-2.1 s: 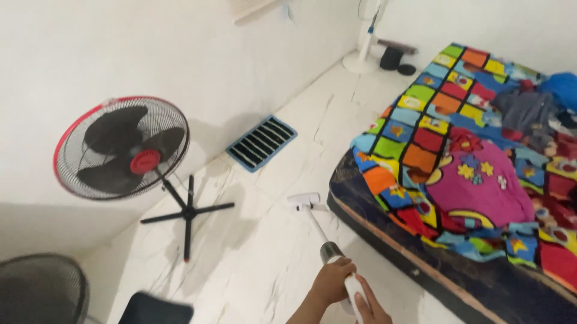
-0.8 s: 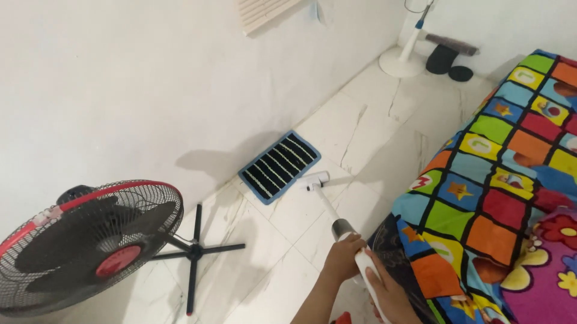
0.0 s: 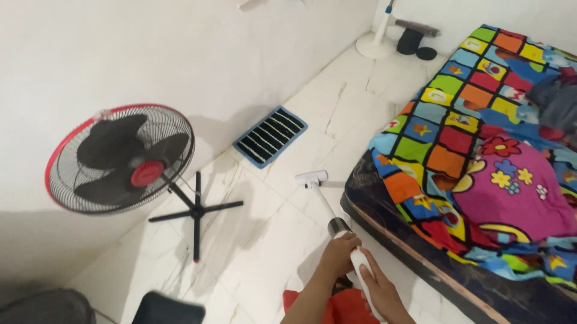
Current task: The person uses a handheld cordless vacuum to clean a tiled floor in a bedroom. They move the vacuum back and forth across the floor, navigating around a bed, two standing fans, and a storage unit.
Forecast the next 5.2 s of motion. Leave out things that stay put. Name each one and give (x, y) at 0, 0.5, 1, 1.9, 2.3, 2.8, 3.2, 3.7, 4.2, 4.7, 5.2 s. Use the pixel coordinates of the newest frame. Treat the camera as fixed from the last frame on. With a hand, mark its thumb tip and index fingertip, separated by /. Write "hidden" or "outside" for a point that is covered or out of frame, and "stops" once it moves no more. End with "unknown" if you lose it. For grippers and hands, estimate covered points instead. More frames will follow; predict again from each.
white cordless stick vacuum: (339, 229) outside outside outside hidden hidden hidden outside outside outside (290, 282)
left hand: (359, 256)/(360, 246) outside outside outside unknown
right hand: (362, 263)/(361, 249) outside outside unknown

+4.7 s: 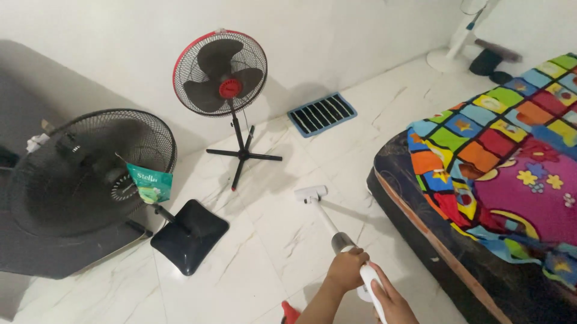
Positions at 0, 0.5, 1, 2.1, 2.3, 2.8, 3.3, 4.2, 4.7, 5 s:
white cordless stick vacuum: (343, 243) (314, 157) (300, 109) (300, 71) (302, 82) (304, 126) (316, 176) outside outside outside
left hand: (367, 271)/(365, 265) (334, 179)/(333, 177) (318, 129)/(318, 128) (319, 88)/(319, 86) (322, 99)/(321, 97) (328, 147)/(327, 145) (342, 202)/(341, 196) outside outside outside
right hand: (374, 274)/(368, 266) (334, 165)/(332, 165) (313, 108)/(312, 107) (317, 64)/(315, 65) (320, 74)/(318, 75) (321, 123)/(323, 124) (338, 185)/(339, 181) outside outside outside

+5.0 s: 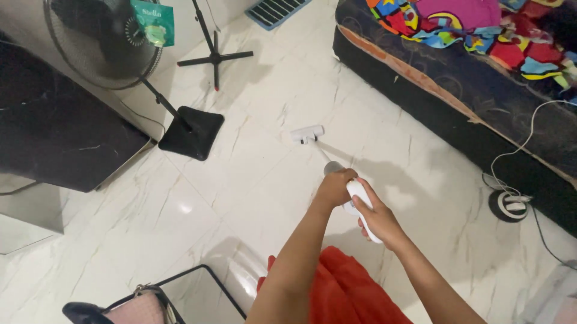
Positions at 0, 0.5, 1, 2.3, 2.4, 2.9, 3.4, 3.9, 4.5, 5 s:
white cordless stick vacuum: (334, 170) (377, 271) (369, 282) (302, 70) (302, 53) (303, 7) outside outside (340, 6) (370, 6)
left hand: (354, 190)/(357, 179) (394, 288)/(395, 275) (384, 296)/(383, 284) (317, 99)/(321, 94) (318, 83)/(322, 77) (316, 40)/(319, 34) (299, 4)/outside (313, 18)/(316, 9) (336, 42)/(342, 40) (351, 45)/(361, 38)
right hand: (353, 195)/(357, 183) outside/(413, 304) outside/(398, 317) (308, 76)/(312, 72) (310, 56)/(313, 53) (310, 1)/(313, 2) outside outside (324, 1)/(337, 4) outside/(360, 6)

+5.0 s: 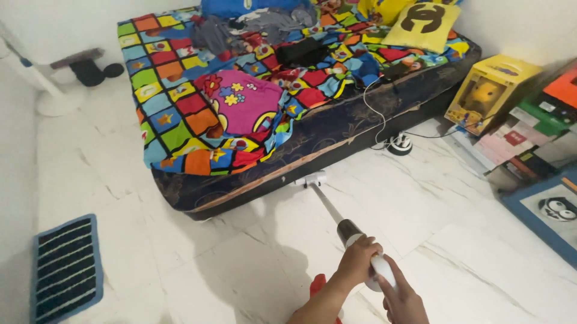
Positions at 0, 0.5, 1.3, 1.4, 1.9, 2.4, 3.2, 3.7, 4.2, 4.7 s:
white cordless stick vacuum: (349, 231) (349, 218) (396, 159) (405, 149) (398, 129) (322, 152) (329, 130) (368, 105) (338, 104) (262, 111)
left hand: (378, 271)/(379, 257) (364, 251)/(368, 248) (401, 189)/(407, 187) (408, 179)/(414, 176) (397, 160)/(404, 157) (316, 184)/(327, 181) (323, 162)/(332, 162) (357, 135)/(371, 132) (330, 129)/(341, 130) (258, 136)/(269, 137)
right hand: (379, 274)/(380, 257) (362, 259)/(369, 244) (408, 180)/(415, 174) (412, 173)/(420, 167) (398, 147)/(408, 144) (304, 166)/(320, 165) (310, 134)/(325, 138) (356, 107)/(368, 110) (318, 106)/(332, 110) (232, 107)/(251, 113)

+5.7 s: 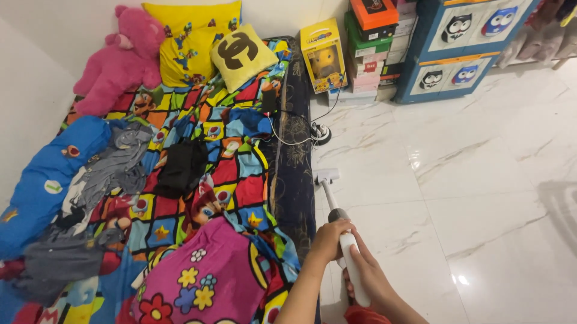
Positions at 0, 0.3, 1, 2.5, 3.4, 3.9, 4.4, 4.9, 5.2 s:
white cordless stick vacuum: (339, 218) (338, 166) (345, 161) (368, 262) (392, 121) (375, 66) (374, 49) (396, 77) (412, 112)
left hand: (345, 238)/(356, 233) (345, 188)/(354, 183) (350, 184)/(360, 178) (375, 282)/(385, 281) (394, 148)/(403, 140) (380, 92)/(387, 87) (379, 73)/(386, 71) (402, 102)/(408, 100) (417, 137)/(423, 134)
right hand: (351, 246)/(352, 227) (352, 180)/(350, 170) (360, 175)/(358, 166) (387, 301)/(387, 274) (409, 128)/(406, 122) (386, 65)/(386, 64) (386, 45)/(386, 47) (415, 76)/(412, 75) (437, 117)/(432, 112)

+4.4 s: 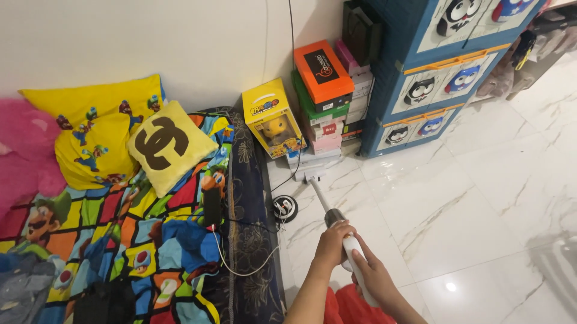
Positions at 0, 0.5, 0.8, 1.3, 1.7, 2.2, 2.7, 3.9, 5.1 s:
white cordless stick vacuum: (335, 219) (378, 291) outside outside outside outside outside (347, 210) (383, 284)
left hand: (347, 241)/(356, 237) (390, 308)/(399, 304) outside outside outside outside outside (360, 234)/(366, 227) (396, 306)/(405, 295)
right hand: (355, 250)/(354, 232) outside/(408, 318) outside outside outside outside outside (363, 238)/(363, 221) outside/(411, 310)

